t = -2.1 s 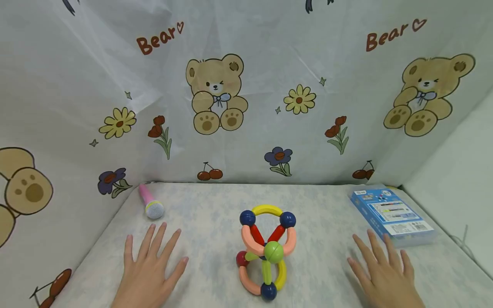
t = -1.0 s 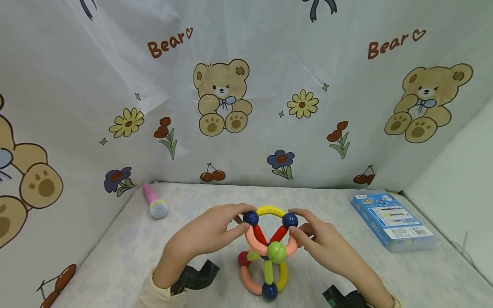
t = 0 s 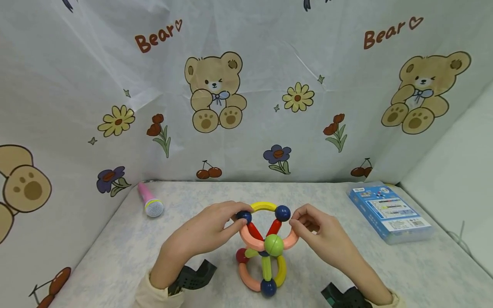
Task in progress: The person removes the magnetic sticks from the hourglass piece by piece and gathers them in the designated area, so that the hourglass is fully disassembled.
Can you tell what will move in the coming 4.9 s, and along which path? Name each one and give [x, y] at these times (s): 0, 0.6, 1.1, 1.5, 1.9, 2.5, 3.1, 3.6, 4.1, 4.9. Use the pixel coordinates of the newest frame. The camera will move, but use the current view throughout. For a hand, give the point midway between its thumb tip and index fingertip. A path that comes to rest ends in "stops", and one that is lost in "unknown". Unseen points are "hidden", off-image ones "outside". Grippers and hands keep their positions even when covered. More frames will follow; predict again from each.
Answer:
pink curved magnetic stick: [293, 237] [295, 236] [298, 234] [298, 234] [303, 232] [305, 230] [307, 227] [307, 222] [306, 219] [311, 240]
right hand: [294, 223] [297, 222] [300, 222] [300, 221] [304, 220] [308, 217] [307, 216] [303, 223] [303, 217] [310, 236]

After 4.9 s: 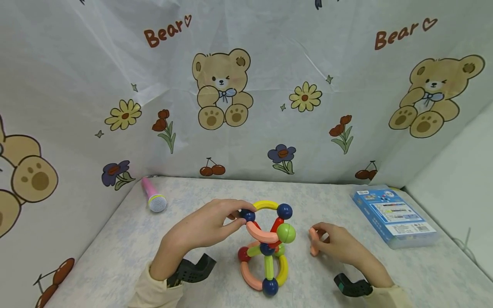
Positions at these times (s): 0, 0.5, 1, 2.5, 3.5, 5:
dark blue magnetic ball: [284, 211] [284, 211] [284, 211] [294, 225] [304, 217] [309, 220]
right hand: [312, 237] [310, 234] [296, 215] [293, 228] [302, 220] [315, 221]

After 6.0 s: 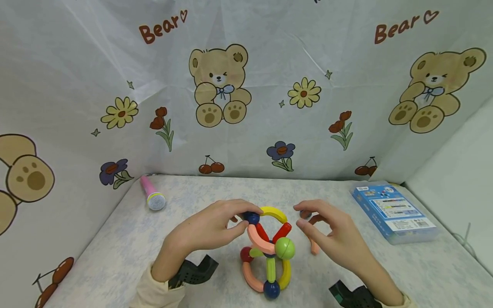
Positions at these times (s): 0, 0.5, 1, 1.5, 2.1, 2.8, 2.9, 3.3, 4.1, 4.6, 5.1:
green magnetic ball: [285, 248] [285, 249] [289, 242] [292, 244] [298, 234] [316, 205] [318, 204] [324, 209] [316, 213] [309, 213] [309, 213]
right hand: [300, 216] [280, 252] [283, 247] [288, 246] [293, 238] [316, 206] [320, 204] [326, 208] [324, 216] [319, 216] [308, 211]

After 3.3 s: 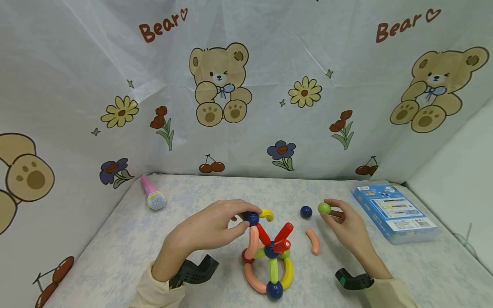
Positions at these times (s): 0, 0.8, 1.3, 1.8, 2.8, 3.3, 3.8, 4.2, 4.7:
green magnetic ball: [324, 209] [317, 213] [310, 213] stops
pink curved magnetic stick: [253, 241] [253, 241] [253, 241] [253, 241] [269, 246] stops
right hand: [327, 208] [324, 216] [320, 216] [309, 210] [268, 247] stops

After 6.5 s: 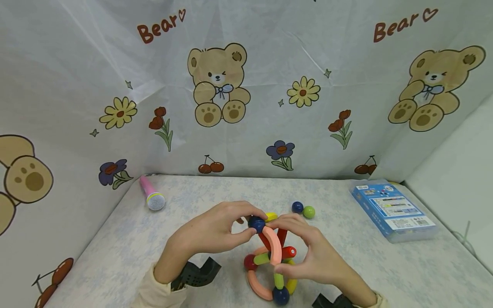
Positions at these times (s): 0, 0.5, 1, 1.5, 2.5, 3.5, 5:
pink curved magnetic stick: [275, 244] [276, 244] [278, 244] [278, 245] [306, 225] [321, 241] [317, 242]
right hand: [272, 246] [274, 245] [275, 245] [276, 245] [305, 226] [321, 244] [298, 225]

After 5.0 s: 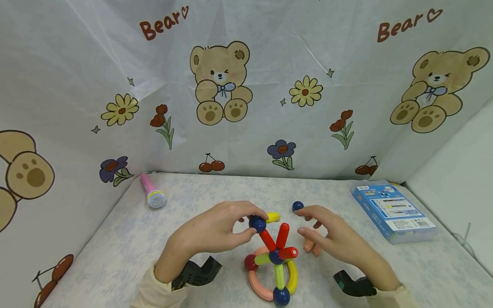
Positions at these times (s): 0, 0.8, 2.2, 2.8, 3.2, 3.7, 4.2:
yellow curved magnetic stick: [273, 217] [276, 223] [289, 221] [287, 227] [287, 230] stops
right hand: [299, 225] [284, 229] [293, 227] [293, 233] [292, 236] [289, 235] [288, 237]

